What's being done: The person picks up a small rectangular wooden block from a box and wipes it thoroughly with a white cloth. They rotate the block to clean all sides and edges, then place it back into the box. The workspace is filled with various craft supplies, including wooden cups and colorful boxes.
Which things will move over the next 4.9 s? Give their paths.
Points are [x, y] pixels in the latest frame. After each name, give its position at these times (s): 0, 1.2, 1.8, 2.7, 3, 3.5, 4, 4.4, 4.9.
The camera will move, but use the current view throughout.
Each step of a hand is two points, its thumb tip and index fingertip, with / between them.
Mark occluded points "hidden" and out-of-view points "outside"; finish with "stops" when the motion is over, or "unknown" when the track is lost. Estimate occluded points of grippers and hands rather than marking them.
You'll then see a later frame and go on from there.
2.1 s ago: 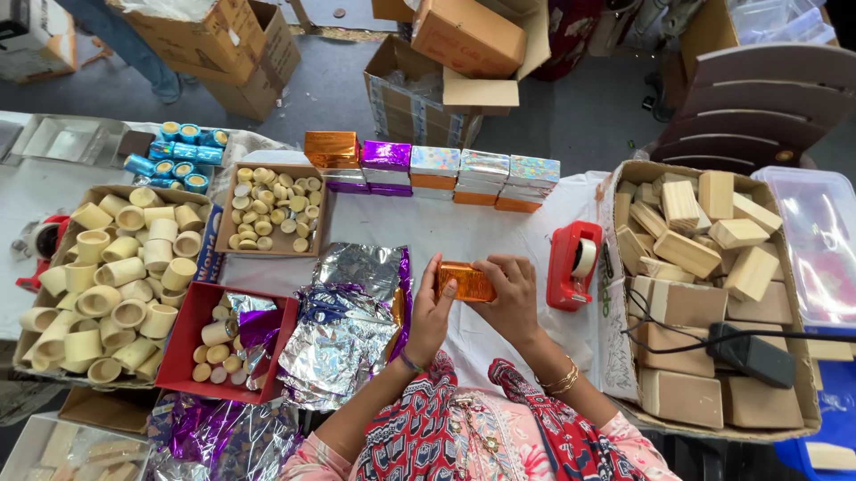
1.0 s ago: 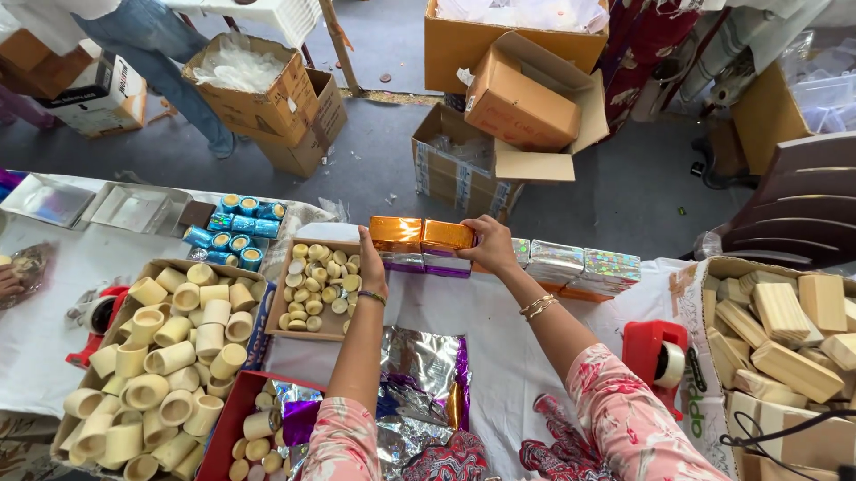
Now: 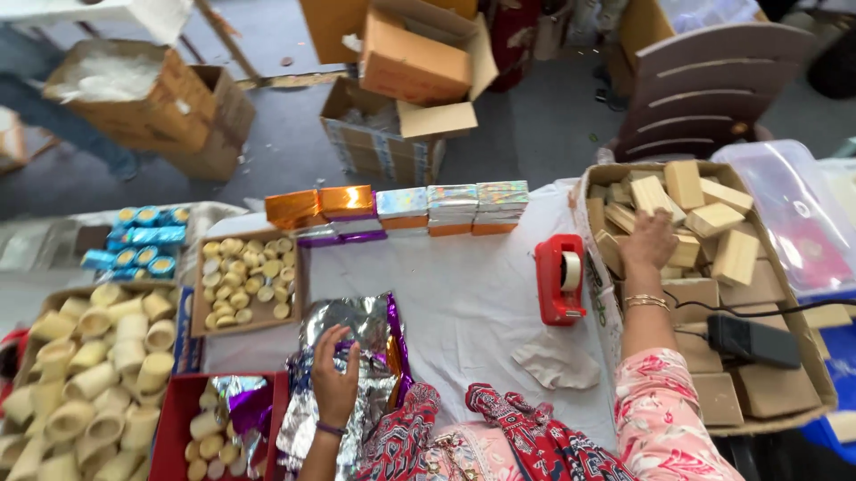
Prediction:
rectangular wooden block: [669, 249] [461, 355] [442, 362] [398, 356] [398, 355] [407, 356] [417, 357] [421, 362] [432, 371]
white cloth: [555, 361] [555, 361] [469, 333] [398, 371] [409, 350] [418, 335] [427, 336] [430, 341] [419, 346]
left hand: [356, 344]/[346, 330] [446, 339]/[472, 338] [419, 337]/[440, 326] [374, 351]/[397, 332] [392, 351]/[408, 333] [429, 364]/[429, 342] [400, 346]/[418, 327] [407, 346]/[426, 325] [456, 374]/[438, 338]
right hand: [617, 237]/[642, 215] [514, 344]/[520, 317] [473, 334]/[471, 327] [399, 432]/[389, 383] [405, 390]/[407, 351] [410, 397]/[408, 351] [430, 370]/[438, 327] [430, 384]/[442, 338] [423, 400]/[417, 347]

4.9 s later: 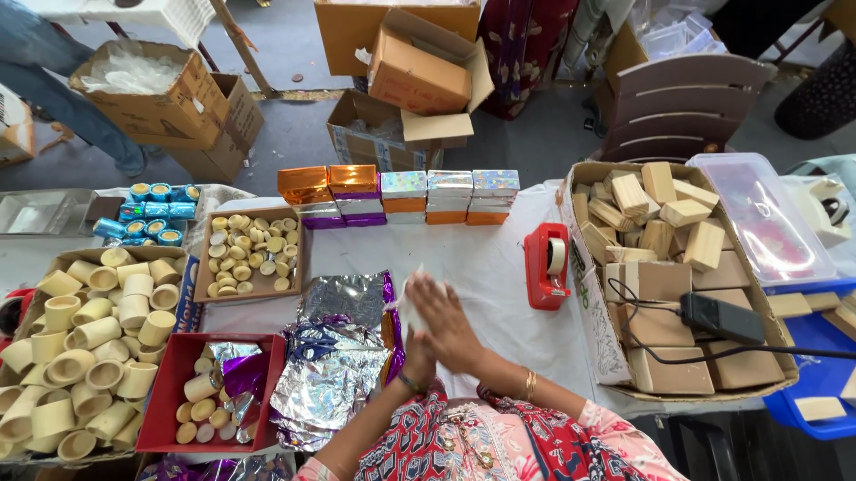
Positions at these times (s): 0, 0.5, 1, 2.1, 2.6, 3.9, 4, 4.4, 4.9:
rectangular wooden block: [423, 318] [433, 327] [422, 320] [438, 298] [450, 327] [418, 315] [415, 309] [419, 315] [412, 302]
white cloth: [411, 297] [424, 279] [421, 293] [419, 306] [462, 318] [428, 328] [422, 335] [430, 338] [420, 361]
left hand: [445, 320]/[429, 291] [417, 308]/[420, 293] [414, 307]/[427, 293] [393, 298]/[419, 273] [462, 324]/[437, 293] [415, 311]/[417, 294] [409, 302]/[413, 287] [413, 311]/[416, 296] [400, 296]/[405, 283]
right hand: [416, 335]/[410, 287] [433, 310]/[436, 268] [432, 336]/[433, 292] [437, 351]/[431, 310] [474, 292]/[453, 300] [433, 292]/[427, 290] [427, 302]/[425, 298] [431, 303]/[427, 302] [425, 322]/[422, 325]

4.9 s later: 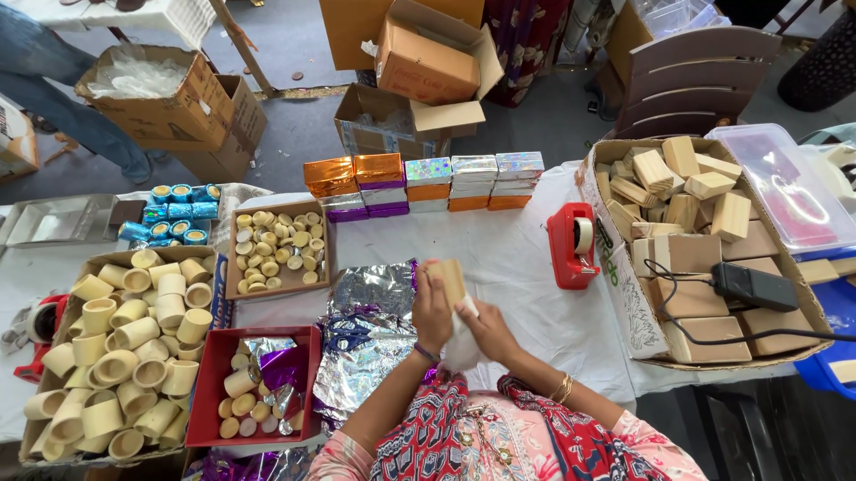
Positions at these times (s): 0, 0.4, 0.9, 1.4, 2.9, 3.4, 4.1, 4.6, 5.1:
rectangular wooden block: [448, 283] [446, 278] [444, 269] [449, 288] [440, 262] [447, 277] [428, 259] [439, 264] [448, 279]
white cloth: [461, 339] [461, 323] [462, 307] [470, 294] [456, 253] [462, 254] [452, 291] [454, 269] [453, 261]
left hand: [436, 277]/[439, 265] [436, 271]/[438, 260] [429, 263]/[429, 251] [444, 278]/[444, 265] [448, 267]/[434, 259] [450, 283]/[431, 262] [424, 261]/[406, 241] [438, 275]/[419, 253] [455, 287]/[429, 261]
right hand: [461, 303]/[456, 306] [459, 289]/[454, 291] [456, 282]/[452, 284] [457, 265]/[453, 275] [466, 269]/[467, 252] [462, 251]/[463, 231] [454, 275]/[453, 260] [461, 255]/[448, 251] [462, 253]/[445, 244]

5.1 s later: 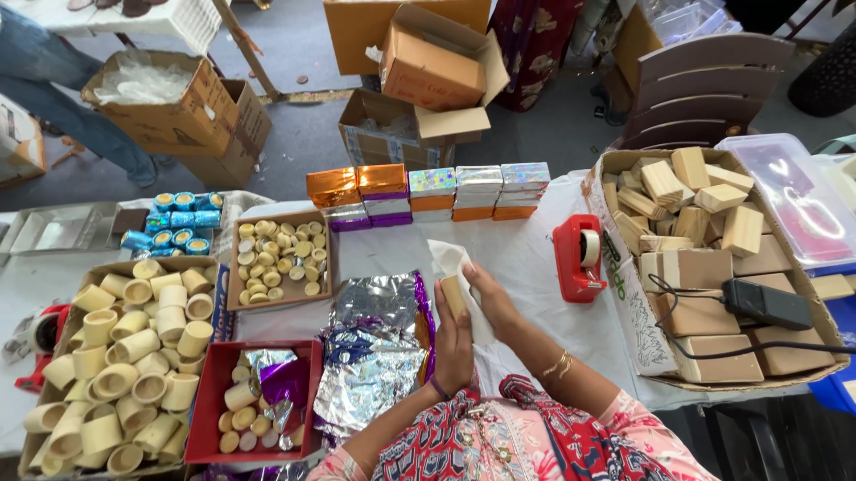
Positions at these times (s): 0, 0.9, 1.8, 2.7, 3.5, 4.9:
rectangular wooden block: [453, 298] [461, 276] [443, 281] [448, 287] [458, 288] hidden
white cloth: [459, 278] [478, 261] [457, 286] [464, 325] [464, 319] [445, 305]
left hand: [461, 307]/[434, 279] [453, 286]/[448, 258] [431, 277]/[443, 269] [430, 281]/[442, 275] [439, 288]/[449, 283] [415, 292]/[419, 272]
right hand: [468, 270]/[451, 260] [487, 266]/[470, 261] [463, 290]/[454, 266] [462, 305]/[457, 295] [457, 289]/[458, 289] [444, 344]/[445, 336]

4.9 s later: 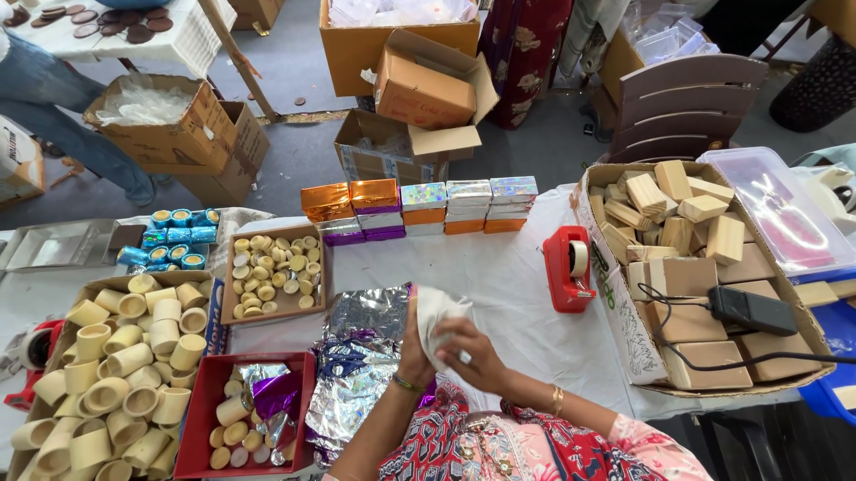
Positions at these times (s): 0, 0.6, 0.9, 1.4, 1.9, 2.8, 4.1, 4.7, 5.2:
rectangular wooden block: hidden [431, 336] [448, 347] [443, 329] [424, 323] [423, 302] hidden [464, 332] [460, 321]
white cloth: [439, 318] [426, 301] [420, 302] [428, 290] [427, 295] [421, 330] [429, 331] [468, 271] [457, 294]
left hand: [409, 305]/[414, 286] [409, 303]/[432, 292] [426, 311]/[432, 298] [419, 304]/[435, 294] [404, 297]/[429, 282] [403, 304]/[439, 291] [428, 321]/[442, 301] [469, 316]/[461, 311] [450, 305]/[440, 285]
right hand: [439, 356]/[439, 349] [440, 324]/[435, 288] [431, 311]/[423, 284] [441, 302]/[434, 272] [438, 322]/[436, 287] [432, 343]/[429, 303] [428, 335]/[426, 298] [471, 261]/[461, 280] [464, 286]/[447, 281]

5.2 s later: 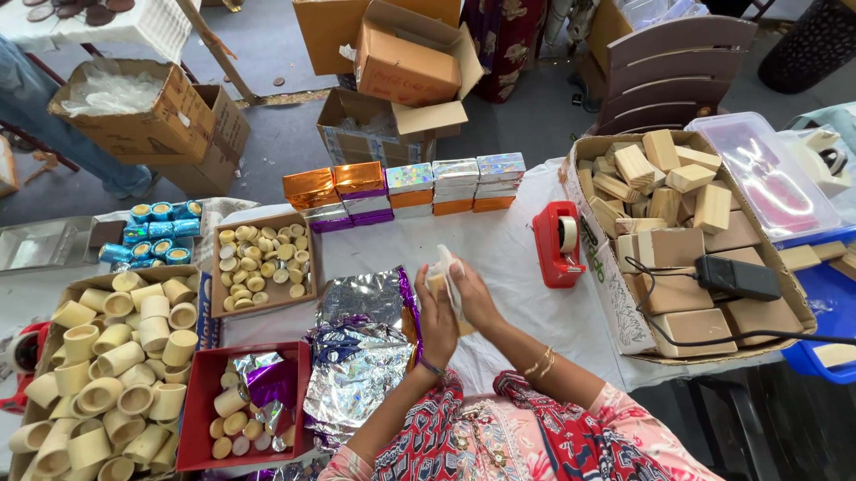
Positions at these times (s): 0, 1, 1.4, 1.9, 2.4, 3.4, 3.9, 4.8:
rectangular wooden block: [451, 301] [435, 276] [435, 274] [455, 299] [440, 276] [452, 291] [457, 298] [423, 271]
white cloth: [447, 274] [452, 299] [444, 294] [462, 264] [447, 314] [464, 281] [460, 260] [435, 311]
left hand: [440, 285]/[429, 266] [430, 271]/[427, 258] [424, 270]/[446, 262] [446, 281]/[446, 262] [434, 275]/[443, 266] [438, 275]/[447, 272] [436, 276]/[450, 265] [418, 274]/[429, 255]
right hand: [454, 265]/[437, 261] [455, 284]/[452, 263] [469, 272]/[452, 249] [473, 252]/[468, 229] [444, 296]/[440, 264] [468, 269]/[466, 259] [450, 272]/[449, 260] [431, 306]/[427, 266]

